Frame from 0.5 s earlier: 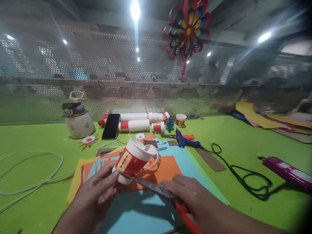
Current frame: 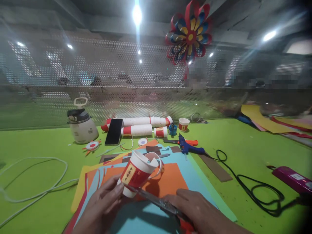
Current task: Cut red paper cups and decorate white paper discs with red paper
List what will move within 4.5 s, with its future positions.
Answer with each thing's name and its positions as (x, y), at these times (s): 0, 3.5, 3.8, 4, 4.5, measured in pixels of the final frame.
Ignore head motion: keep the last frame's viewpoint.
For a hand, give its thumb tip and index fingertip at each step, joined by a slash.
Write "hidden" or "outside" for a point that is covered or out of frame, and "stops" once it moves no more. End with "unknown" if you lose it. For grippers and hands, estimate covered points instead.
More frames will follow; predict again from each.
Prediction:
left hand: (128, 179)/(128, 175) (127, 185)/(129, 183) (124, 181)/(129, 178) (124, 181)/(129, 176) (126, 183)/(129, 174)

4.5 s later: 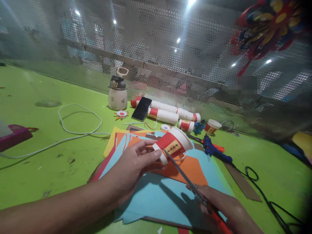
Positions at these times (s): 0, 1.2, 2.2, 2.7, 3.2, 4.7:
left hand: (166, 150)/(164, 146) (163, 151)/(169, 148) (168, 153)/(171, 147) (162, 148)/(164, 142) (163, 150)/(169, 146) (164, 151)/(169, 147)
right hand: (201, 201)/(187, 190) (197, 209)/(186, 192) (193, 217)/(180, 190) (195, 202)/(192, 207) (192, 212)/(182, 193) (197, 203)/(183, 190)

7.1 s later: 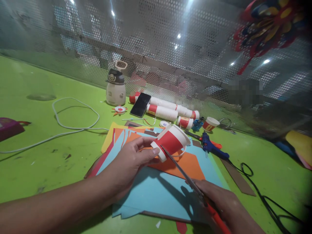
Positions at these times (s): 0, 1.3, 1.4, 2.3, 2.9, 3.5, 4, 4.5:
red and white paper cup: (169, 141) (167, 139) (167, 139) (166, 140) (164, 140) (164, 142) (161, 144) (160, 147)
red-handled scissors: (198, 191) (197, 190) (197, 190) (199, 191) (198, 192) (192, 184) (189, 188) (186, 193)
left hand: (164, 147)/(162, 142) (164, 147)/(160, 142) (166, 149)/(162, 143) (167, 150)/(164, 141) (168, 152)/(164, 144) (167, 147)/(164, 141) (164, 157)/(157, 147) (163, 161)/(156, 150)
right hand: (194, 202)/(183, 189) (193, 198)/(184, 192) (193, 199)/(184, 194) (192, 202)/(182, 192) (190, 210)/(185, 200) (195, 193)/(186, 190) (192, 201)/(183, 190) (191, 205)/(187, 197)

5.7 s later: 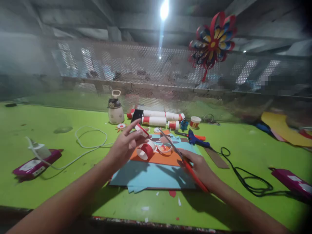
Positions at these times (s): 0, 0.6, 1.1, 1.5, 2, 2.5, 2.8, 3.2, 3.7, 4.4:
red and white paper cup: (142, 131) (151, 138) (148, 139) (149, 140) stops
red-handled scissors: (182, 158) (179, 159) (174, 162) (174, 164) stops
left hand: (142, 131)/(141, 120) (148, 134)/(153, 128) (149, 138)/(150, 132) (150, 143)/(149, 133) (151, 142)/(152, 134) (150, 142)/(151, 135) (150, 142)/(151, 135) stops
right hand: (178, 162)/(172, 153) (180, 164)/(172, 160) (171, 169)/(172, 167) (175, 170)/(170, 166) (180, 171)/(170, 162) (183, 171)/(170, 161) (183, 169)/(171, 161) (186, 169)/(172, 161) stops

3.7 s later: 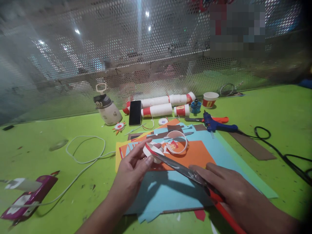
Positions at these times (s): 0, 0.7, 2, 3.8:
right hand: (215, 185)/(192, 173) (217, 184)/(191, 173) (217, 187)/(191, 172) (210, 193)/(191, 176)

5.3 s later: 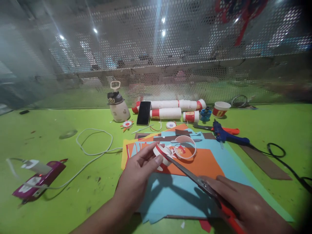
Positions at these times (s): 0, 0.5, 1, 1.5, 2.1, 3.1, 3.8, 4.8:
left hand: (163, 156)/(162, 143) (166, 157)/(162, 142) (166, 157)/(161, 141) (162, 154)/(160, 142) (163, 154)/(159, 142) (159, 151)/(157, 139) (162, 155)/(160, 144) (164, 155)/(160, 144)
right hand: (215, 201)/(199, 184) (213, 200)/(197, 184) (213, 201)/(198, 186) (209, 203)/(194, 185) (214, 205)/(195, 185) (209, 202)/(195, 184) (210, 204)/(196, 185) (210, 205)/(195, 186)

